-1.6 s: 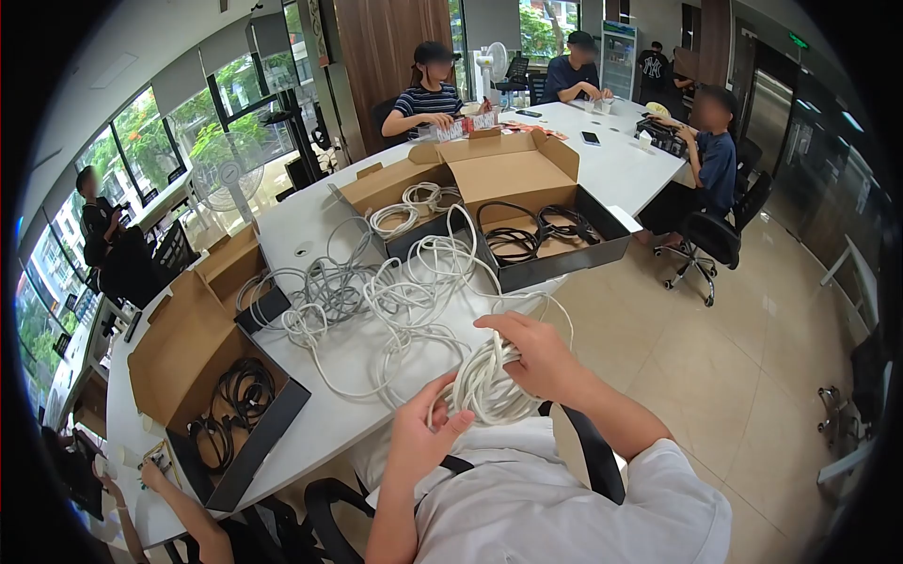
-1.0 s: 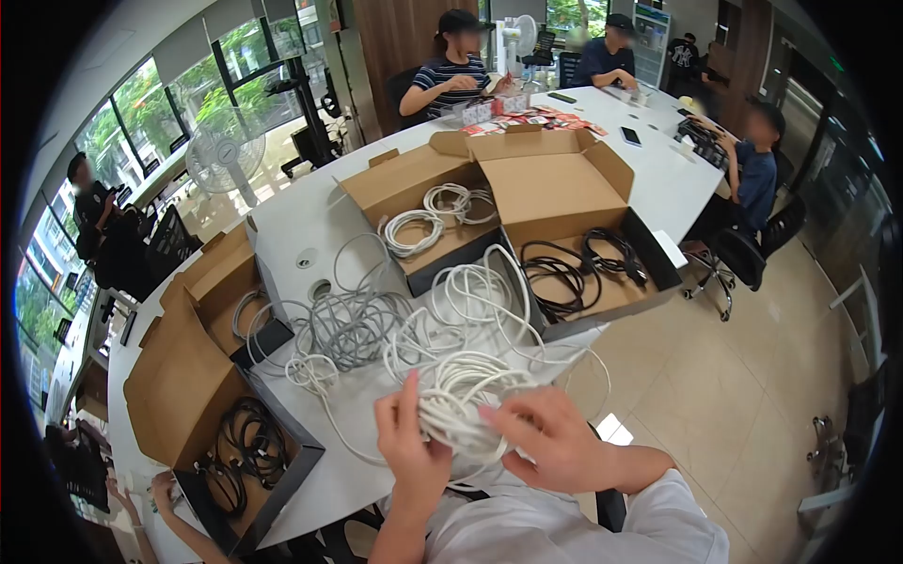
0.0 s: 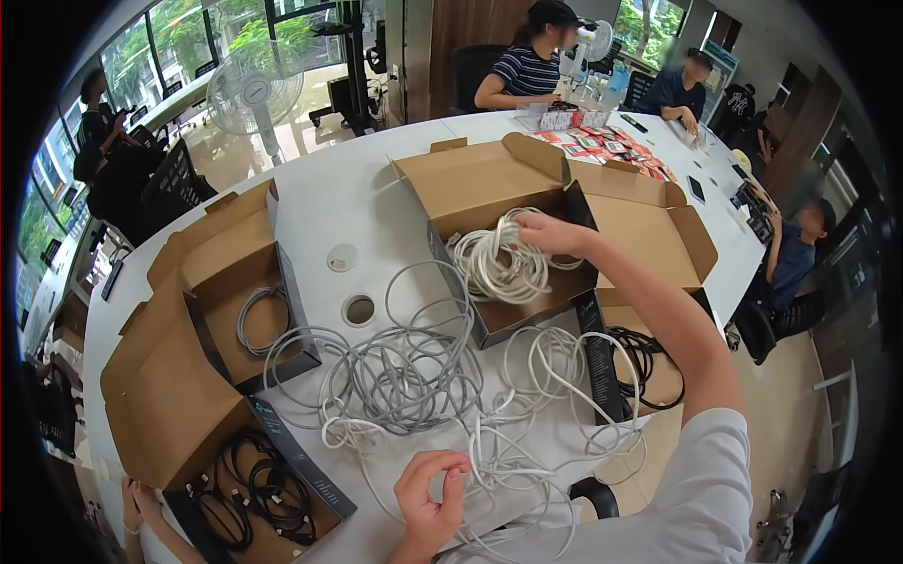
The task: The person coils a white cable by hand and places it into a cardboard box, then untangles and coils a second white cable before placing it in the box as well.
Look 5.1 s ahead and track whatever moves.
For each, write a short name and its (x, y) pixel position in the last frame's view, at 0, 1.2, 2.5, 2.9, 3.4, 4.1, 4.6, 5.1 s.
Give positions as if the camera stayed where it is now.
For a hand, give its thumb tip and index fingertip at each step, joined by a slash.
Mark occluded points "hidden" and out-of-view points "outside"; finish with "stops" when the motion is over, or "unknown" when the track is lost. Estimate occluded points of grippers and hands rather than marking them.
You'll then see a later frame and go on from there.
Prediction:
thick white cable coil: (505, 261) (513, 279) stops
long white cable: (550, 384) (550, 384) (652, 400) (639, 420) (682, 402) (605, 522) (591, 465) (669, 414)
tangle of white cables: (487, 458) (487, 458) (376, 443) (398, 448) (467, 549) stops
left hand: (455, 468)/(458, 457) (500, 503)/(474, 471) (281, 482)/(268, 461) (331, 484)/(319, 454) outside outside outside (461, 479)/(433, 458)
right hand: (519, 237)/(506, 236) (519, 354)/(530, 323) (740, 375)/(735, 355) (709, 472)/(710, 471) (793, 461)/(777, 472) outside/(630, 563) outside (787, 524)/(773, 520)

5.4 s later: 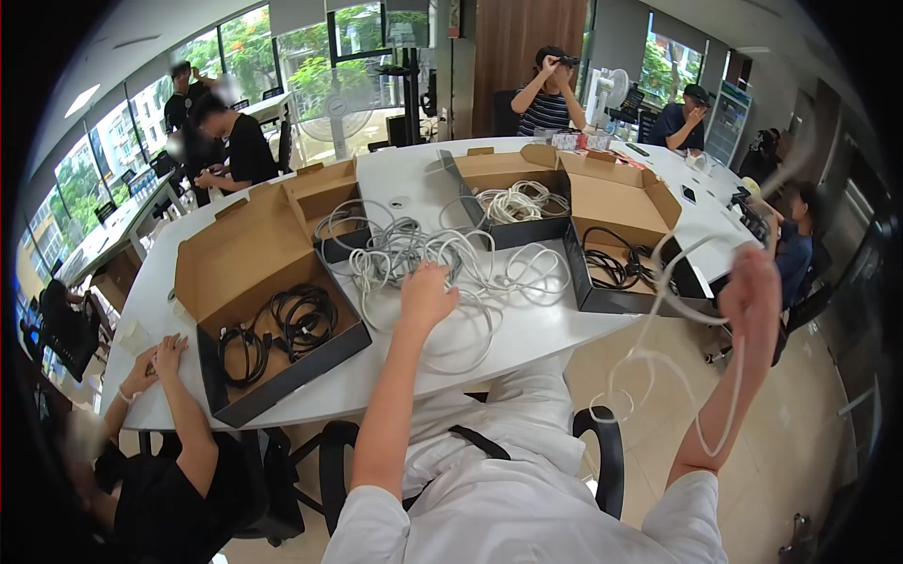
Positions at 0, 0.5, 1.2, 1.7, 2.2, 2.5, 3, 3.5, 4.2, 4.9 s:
long white cable: (677, 331) (549, 343) (562, 354) (569, 347) (479, 450) (434, 381) (432, 350) (544, 396) (632, 373) (596, 367)
left hand: (457, 293)/(447, 273) (515, 347)/(523, 312) (418, 347)/(410, 340) (181, 350)/(171, 337) (162, 346)/(157, 341) (242, 304)/(247, 284) (392, 321)/(390, 299) (481, 406)/(508, 433) (523, 439)/(509, 457) (572, 430)/(605, 420)
right hand: (756, 253)/(735, 260) (569, 342)/(551, 325) (615, 283)/(600, 272) (741, 302)/(739, 290) (728, 380)/(726, 379) (646, 352)/(653, 345) (461, 381)/(444, 366) (585, 300)/(581, 282) (715, 293)/(705, 286) (551, 375)/(551, 376)

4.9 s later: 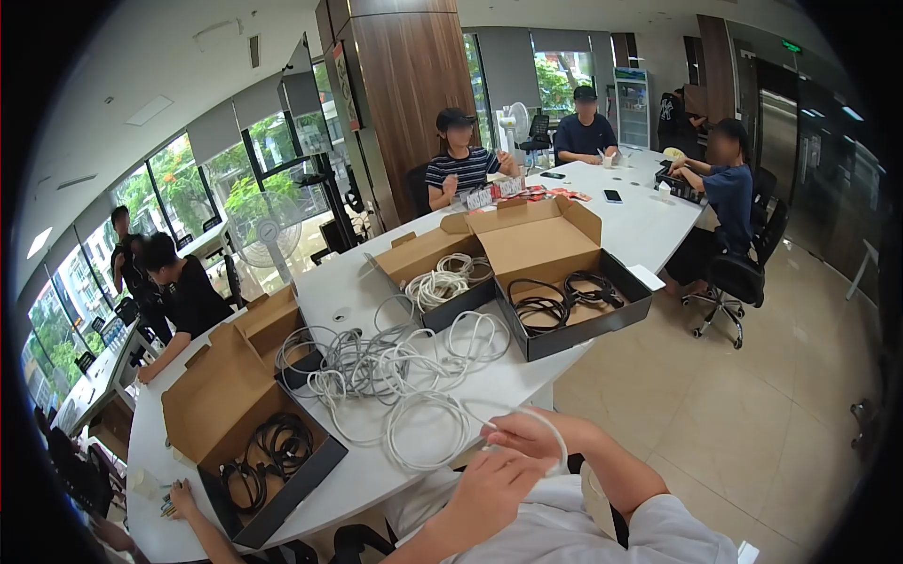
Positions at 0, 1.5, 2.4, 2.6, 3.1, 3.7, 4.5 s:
long white cable: (529, 420) (514, 435) (494, 417) (511, 433) (514, 430) (483, 421) (435, 405)
left hand: (521, 483)/(549, 467) (466, 465)/(448, 477) (422, 425)/(453, 458) (479, 464)/(488, 485) (475, 447)/(488, 480) (423, 418)/(443, 437) (411, 432)/(424, 405)
right hand: (491, 440)/(496, 439) (583, 415)/(572, 418) (530, 409)/(504, 414) (530, 408)/(506, 420) (538, 400)/(520, 406) (517, 410)/(503, 413) (550, 436)/(533, 431)

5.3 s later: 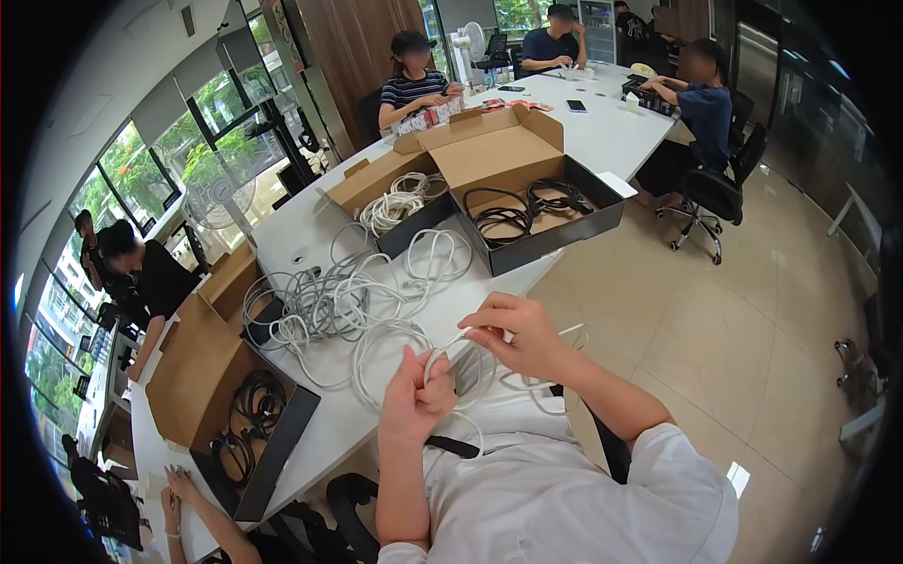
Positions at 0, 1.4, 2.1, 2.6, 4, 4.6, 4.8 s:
long white cable: (459, 367) (379, 341) (439, 298) (234, 408) (240, 389) (258, 390) (267, 393)
left hand: (419, 349)/(430, 373) (293, 359)/(304, 378) (327, 386)/(340, 404) (192, 433)/(201, 433) (200, 416)/(218, 426) (218, 404)/(236, 416) (230, 405)/(247, 416)
right hand: (475, 332)/(466, 323) (473, 369)/(465, 360) (591, 218)/(579, 222) (627, 202)/(625, 211) (542, 298)/(539, 292) (463, 353)/(460, 343) (479, 320)/(480, 317)

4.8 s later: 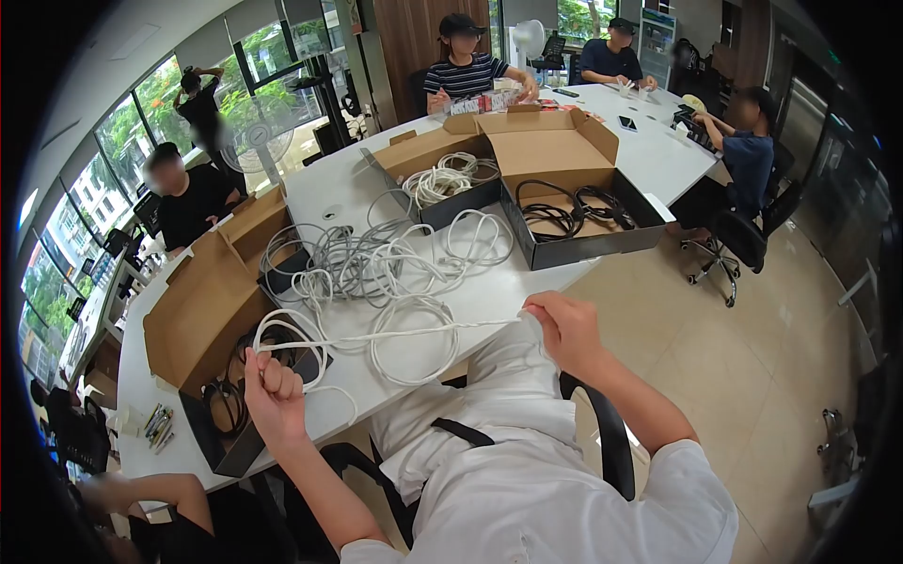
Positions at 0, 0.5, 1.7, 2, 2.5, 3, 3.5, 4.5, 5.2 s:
long white cable: (293, 345) (258, 369) (388, 374) (395, 389) (420, 366) (314, 335) (302, 336) (404, 349) (416, 352)
left hand: (244, 352)/(261, 367) (290, 382)/(272, 380) (339, 354)/(335, 390) (341, 360)/(339, 401) (370, 366)/(384, 399) (254, 352)/(273, 376) (252, 364)/(268, 318) (384, 341)/(400, 316) (343, 349)/(357, 370)
right hand: (531, 308)/(531, 305) (574, 312)/(593, 331) (419, 353)/(415, 327) (429, 315)/(411, 328) (446, 298)/(443, 335) (441, 345)/(440, 320) (489, 340)/(473, 329) (461, 343)/(440, 340) (450, 312)/(450, 303)

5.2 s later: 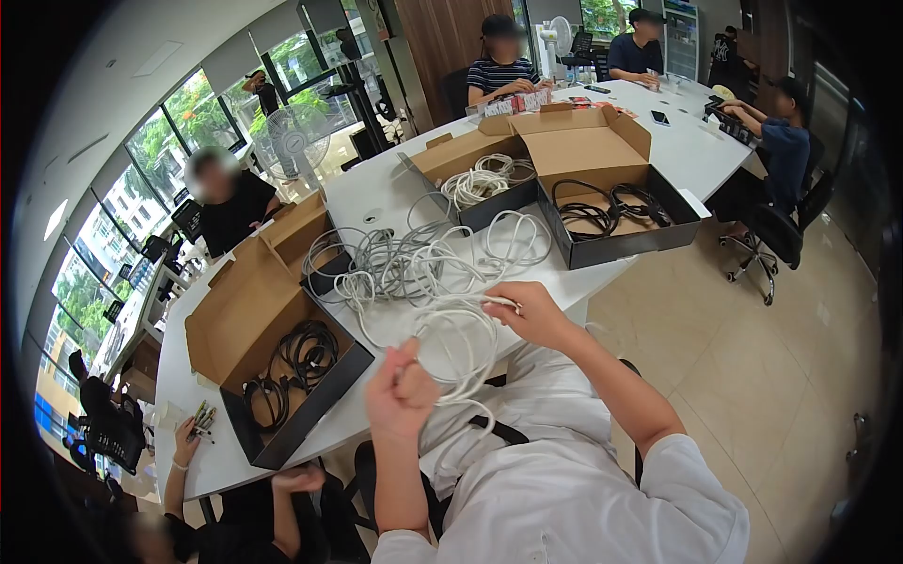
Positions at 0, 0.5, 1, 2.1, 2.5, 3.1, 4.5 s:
long white cable: (454, 350) (340, 327) (397, 339) (420, 340) (455, 340) (465, 339) (476, 350)
left hand: (383, 346)/(396, 366) (284, 352)/(294, 367) (337, 345)/(356, 364) (372, 369)/(403, 319) (417, 374)/(448, 325) (498, 363)/(485, 332) (482, 383)/(481, 392)
right hand: (488, 311)/(488, 303) (482, 381)/(483, 367) (494, 347)/(487, 319) (508, 364)/(492, 347) (519, 370)/(494, 358) (520, 400)/(507, 383) (520, 340)/(529, 329)

